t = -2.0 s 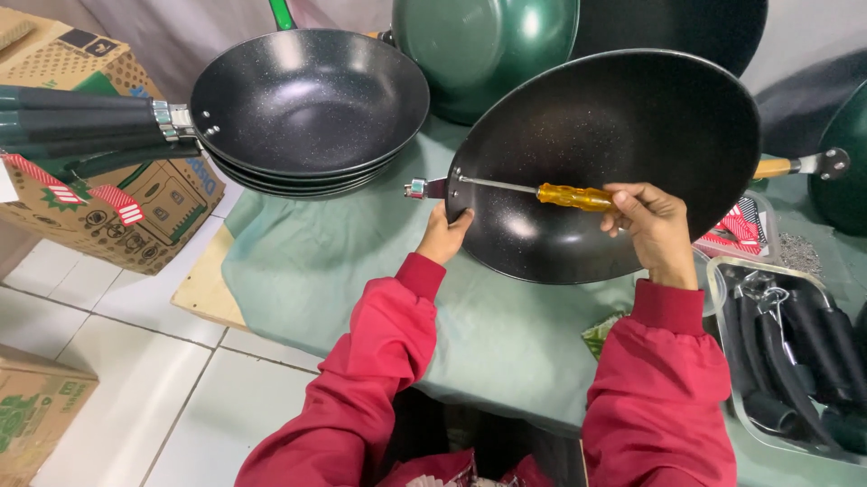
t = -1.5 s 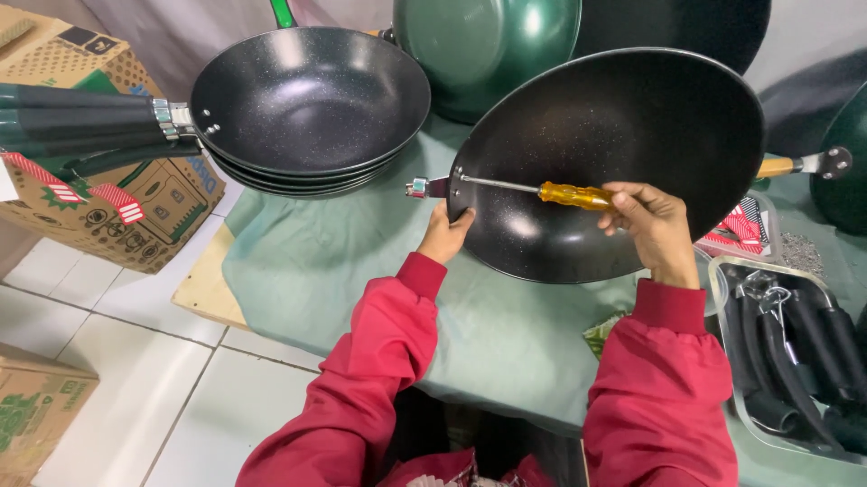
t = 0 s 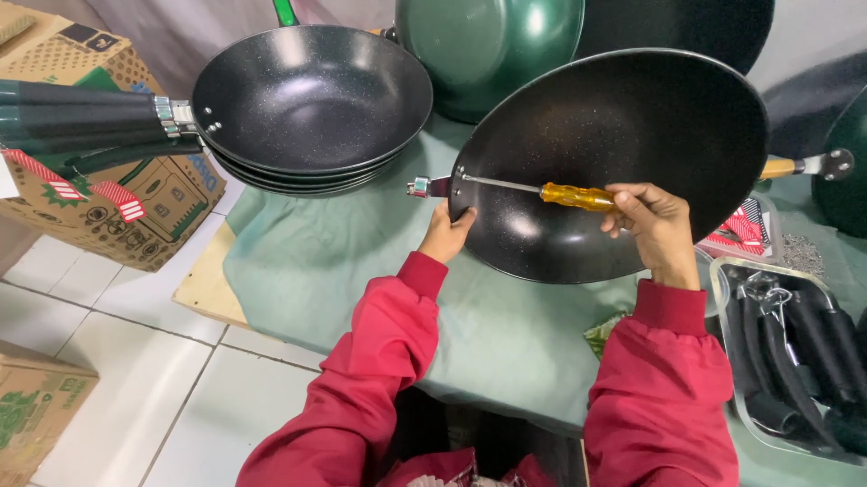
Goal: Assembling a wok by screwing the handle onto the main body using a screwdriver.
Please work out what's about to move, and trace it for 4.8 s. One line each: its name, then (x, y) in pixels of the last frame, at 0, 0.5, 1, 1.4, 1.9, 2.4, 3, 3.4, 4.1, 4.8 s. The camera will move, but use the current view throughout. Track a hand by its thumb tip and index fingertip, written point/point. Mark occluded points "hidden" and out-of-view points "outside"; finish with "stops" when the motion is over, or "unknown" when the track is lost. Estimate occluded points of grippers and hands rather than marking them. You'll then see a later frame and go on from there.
right hand: (616, 196)/(609, 186) (616, 195)/(611, 185) (613, 195)/(611, 187) (609, 200)/(610, 184) (608, 205)/(607, 187) (609, 205)/(611, 184) (617, 202)/(619, 182) (619, 197)/(619, 180) (616, 200)/(619, 179) (625, 194)/(627, 169)

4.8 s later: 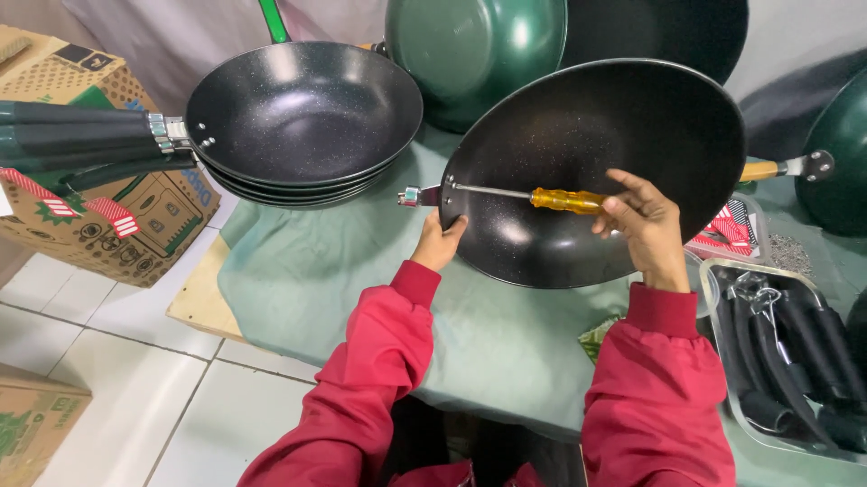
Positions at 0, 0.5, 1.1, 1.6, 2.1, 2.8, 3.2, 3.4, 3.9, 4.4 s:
right hand: (609, 199)/(611, 175) (607, 202)/(610, 176) (602, 199)/(596, 190) (603, 197)/(596, 190) (605, 194)/(600, 187) stops

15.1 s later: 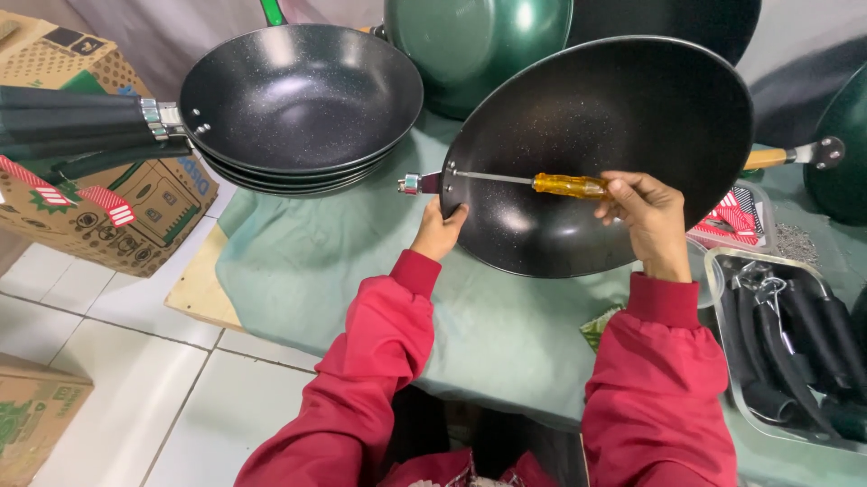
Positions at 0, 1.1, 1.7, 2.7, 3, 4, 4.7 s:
right hand: (610, 181)/(606, 175) (607, 192)/(608, 172) (609, 187)/(607, 176) (601, 196)/(598, 185) (596, 201)/(596, 184) (603, 195)/(603, 177) (602, 194)/(605, 175)

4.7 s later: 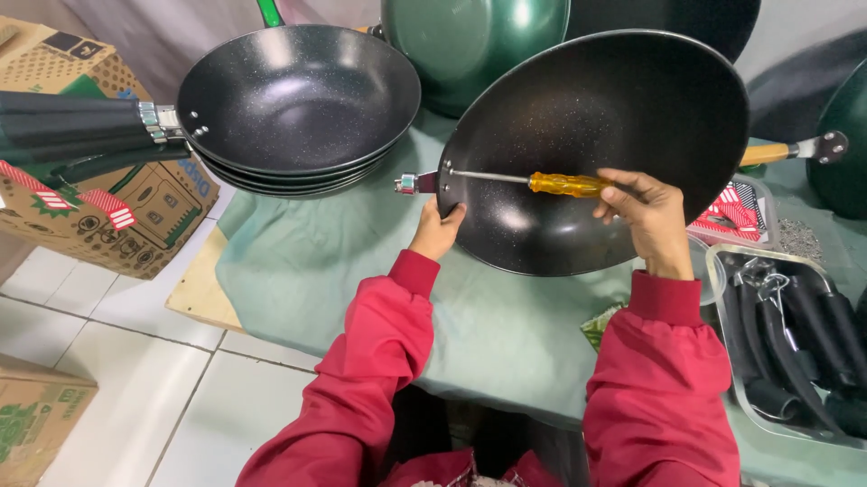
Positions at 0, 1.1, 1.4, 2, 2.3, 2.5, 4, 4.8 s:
right hand: (602, 191)/(604, 172) (604, 188)/(605, 172) (596, 195)/(596, 174) (600, 194)/(599, 178) (600, 193)/(599, 176) (598, 193)/(596, 176) (598, 200)/(595, 182) (590, 213)/(592, 190)

